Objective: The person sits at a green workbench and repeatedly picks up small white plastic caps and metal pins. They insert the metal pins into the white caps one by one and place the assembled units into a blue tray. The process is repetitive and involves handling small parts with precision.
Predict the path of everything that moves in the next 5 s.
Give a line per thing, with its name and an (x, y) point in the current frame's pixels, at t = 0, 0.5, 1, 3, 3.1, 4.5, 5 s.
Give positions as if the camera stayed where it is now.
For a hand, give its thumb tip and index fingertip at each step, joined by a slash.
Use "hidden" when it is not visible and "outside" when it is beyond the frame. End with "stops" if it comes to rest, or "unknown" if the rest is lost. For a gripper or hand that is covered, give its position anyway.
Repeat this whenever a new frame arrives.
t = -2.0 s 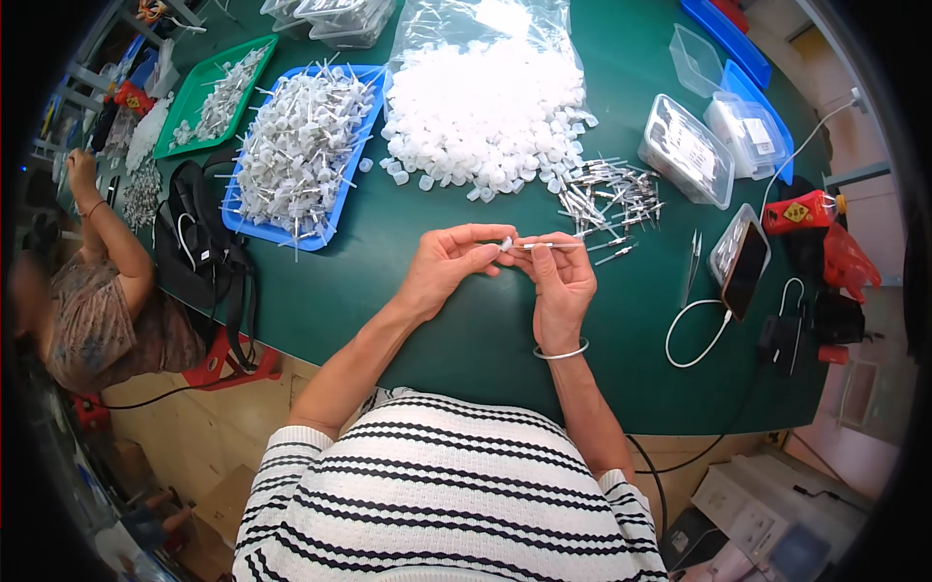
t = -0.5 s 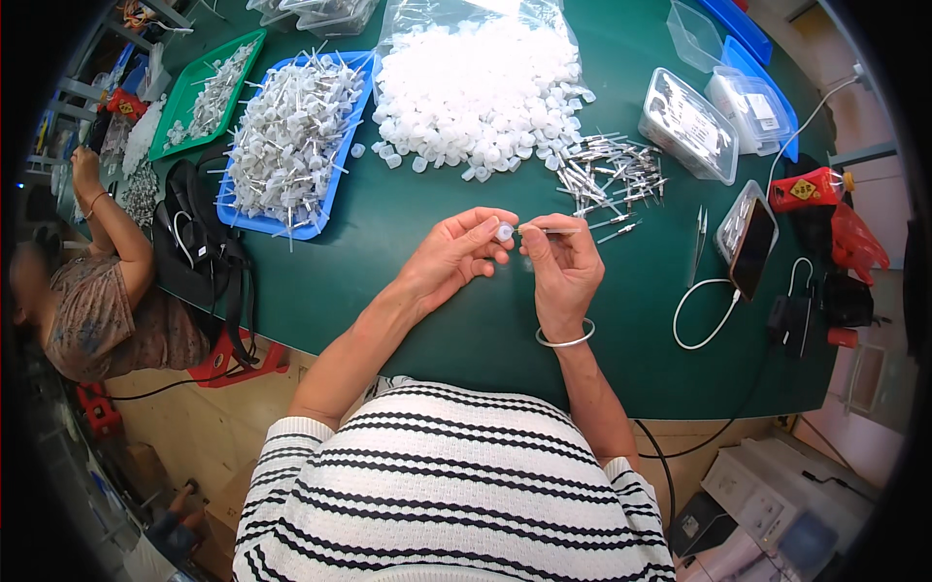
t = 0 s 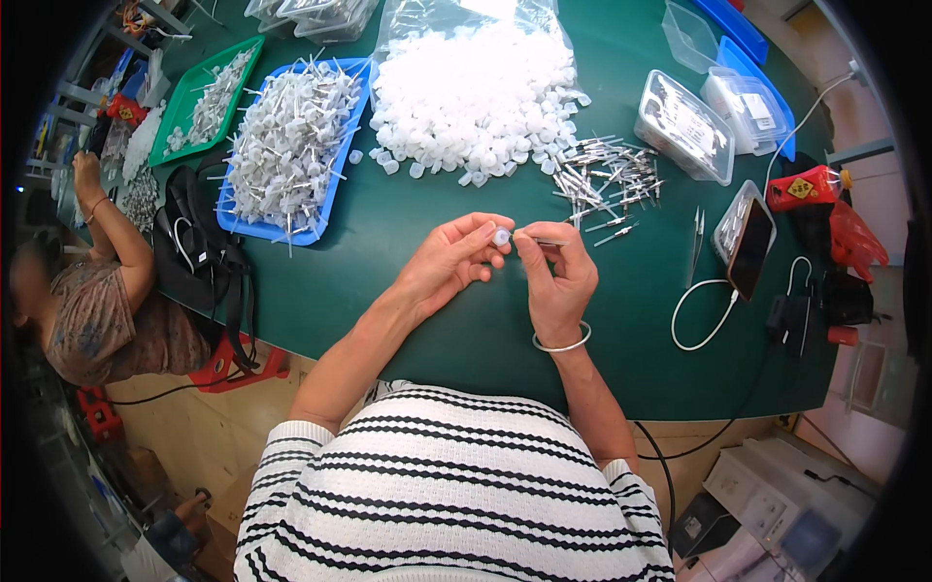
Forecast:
left hand: (492, 227)/(508, 227) (490, 225)/(507, 226) (490, 224)/(506, 225) (487, 228)/(501, 223) (487, 228)/(501, 222) (505, 240)/(506, 231) (502, 235)/(504, 232)

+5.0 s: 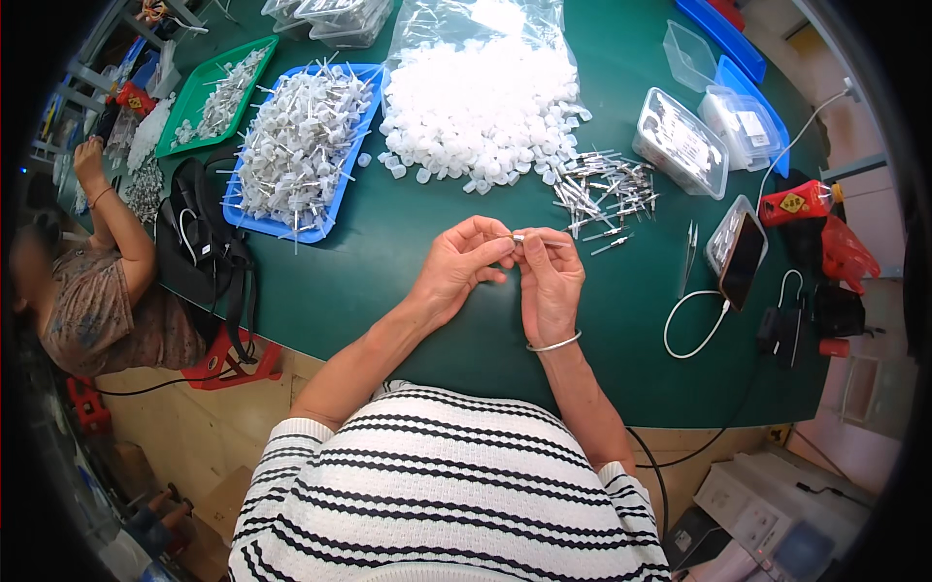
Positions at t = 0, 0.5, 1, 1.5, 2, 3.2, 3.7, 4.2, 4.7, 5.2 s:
left hand: (505, 241)/(506, 238) (499, 238)/(503, 236) (495, 241)/(511, 227) (493, 236)/(506, 230) (493, 234)/(507, 231) (489, 233)/(505, 232) (488, 231)/(505, 232) (490, 234)/(507, 235) (492, 240)/(502, 232) (495, 247)/(501, 228)
right hand: (534, 240)/(534, 234) (541, 238)/(539, 233) (534, 241)/(541, 235) (528, 243)/(536, 239) (524, 244)/(533, 240) (519, 248)/(529, 243) (517, 250)/(526, 243) (515, 249)/(522, 243) (517, 247)/(520, 242) (521, 254)/(520, 253)

